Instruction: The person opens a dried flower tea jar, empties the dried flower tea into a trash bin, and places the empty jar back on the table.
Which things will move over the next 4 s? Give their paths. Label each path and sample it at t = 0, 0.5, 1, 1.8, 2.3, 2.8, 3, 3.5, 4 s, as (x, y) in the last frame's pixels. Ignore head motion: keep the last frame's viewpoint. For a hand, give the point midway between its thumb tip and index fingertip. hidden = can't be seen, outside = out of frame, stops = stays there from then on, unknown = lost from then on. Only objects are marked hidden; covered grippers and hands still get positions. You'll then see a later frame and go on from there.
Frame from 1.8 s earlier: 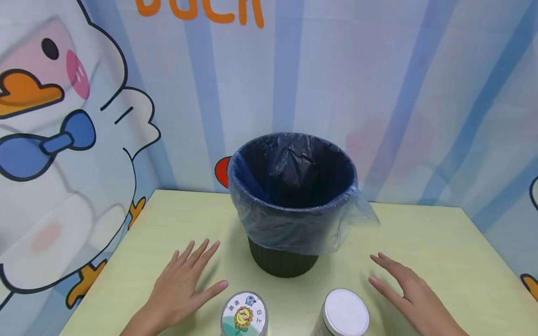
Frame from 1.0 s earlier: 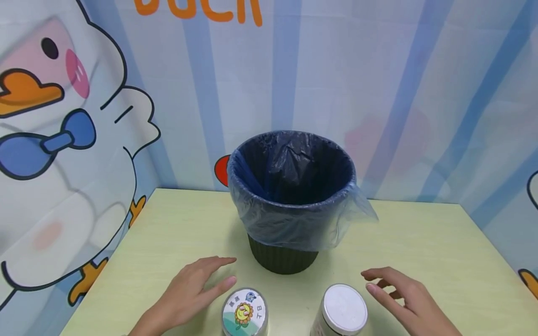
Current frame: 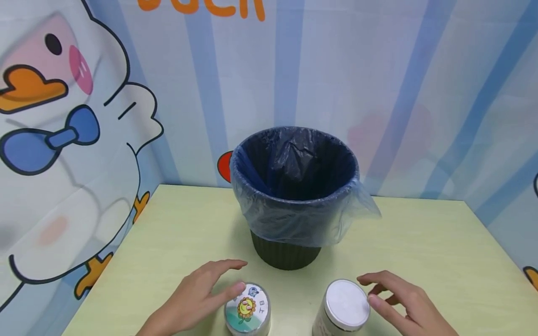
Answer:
left hand: (248, 264) (266, 271) (285, 282) (311, 291) (317, 289) (326, 293) (331, 295) stops
right hand: (354, 275) (351, 279) (351, 283) (343, 290) (338, 290) (330, 290) (327, 291) (324, 289) (320, 288)

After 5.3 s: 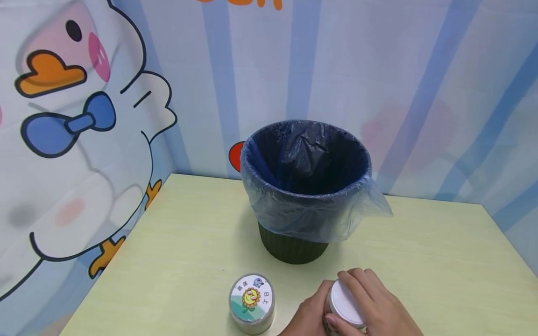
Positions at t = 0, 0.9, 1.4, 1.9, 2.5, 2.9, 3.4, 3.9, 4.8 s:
white round jar lid: (351, 301) (359, 302) (367, 302) (371, 302) (371, 303) (371, 306) (372, 308) (371, 308) (370, 302)
left hand: (340, 294) (341, 296) (344, 299) (346, 295) (346, 298) (346, 298) (345, 301) (346, 306) (345, 301)
right hand: (325, 285) (332, 297) (340, 296) (348, 293) (351, 294) (352, 296) (353, 302) (349, 290) (348, 289)

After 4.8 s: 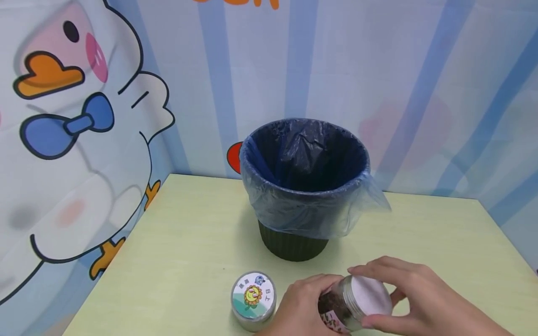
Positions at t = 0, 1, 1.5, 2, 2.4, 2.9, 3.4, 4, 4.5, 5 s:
white round jar lid: (370, 297) (366, 300) (363, 305) (362, 307) (361, 291) (366, 289) (369, 292) (366, 297) (362, 309) (365, 302)
left hand: (345, 296) (341, 299) (339, 303) (339, 306) (339, 297) (342, 295) (338, 291) (335, 292) (339, 306) (340, 304)
right hand: (348, 284) (349, 291) (349, 299) (348, 301) (340, 276) (339, 275) (343, 277) (342, 286) (340, 312) unknown

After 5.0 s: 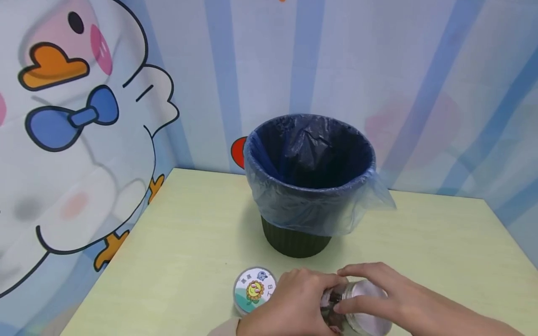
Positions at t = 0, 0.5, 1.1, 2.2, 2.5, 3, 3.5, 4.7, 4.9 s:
clear jar of dried flower tea: (341, 307) (341, 298) stops
white round jar lid: (368, 301) (371, 295) (372, 291) (373, 290) (373, 289) (373, 287) (373, 290) (371, 293) (372, 297)
left hand: (342, 301) (343, 293) (344, 286) (346, 284) (345, 283) (347, 285) (345, 283) stops

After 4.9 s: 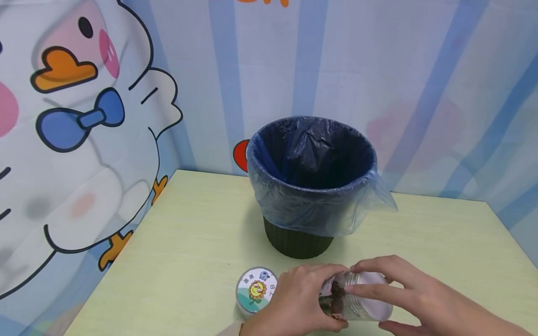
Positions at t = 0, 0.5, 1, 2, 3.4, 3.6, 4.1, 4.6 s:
right hand: (352, 295) (349, 286) (351, 296) (348, 294) (351, 286) (349, 282) (352, 297) (349, 281)

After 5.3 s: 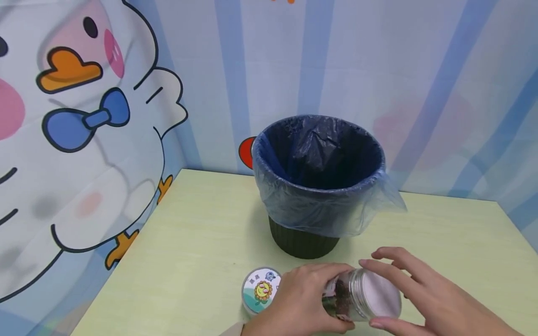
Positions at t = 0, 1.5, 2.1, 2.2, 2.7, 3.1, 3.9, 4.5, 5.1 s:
clear jar of dried flower tea: (346, 296) (347, 296) (347, 295) (347, 294) (349, 292) (349, 290) (341, 275) (337, 273) (335, 273)
white round jar lid: (380, 295) (381, 297) (384, 295) (386, 294) (395, 287) (407, 284) (411, 286) (402, 303) (401, 312)
left hand: (349, 287) (351, 287) (352, 287) (352, 287) (352, 285) (350, 283) (339, 269) (335, 268) (333, 267)
right hand: (357, 282) (357, 285) (368, 298) (368, 298) (376, 293) (385, 287) (390, 285) (377, 297) (376, 306)

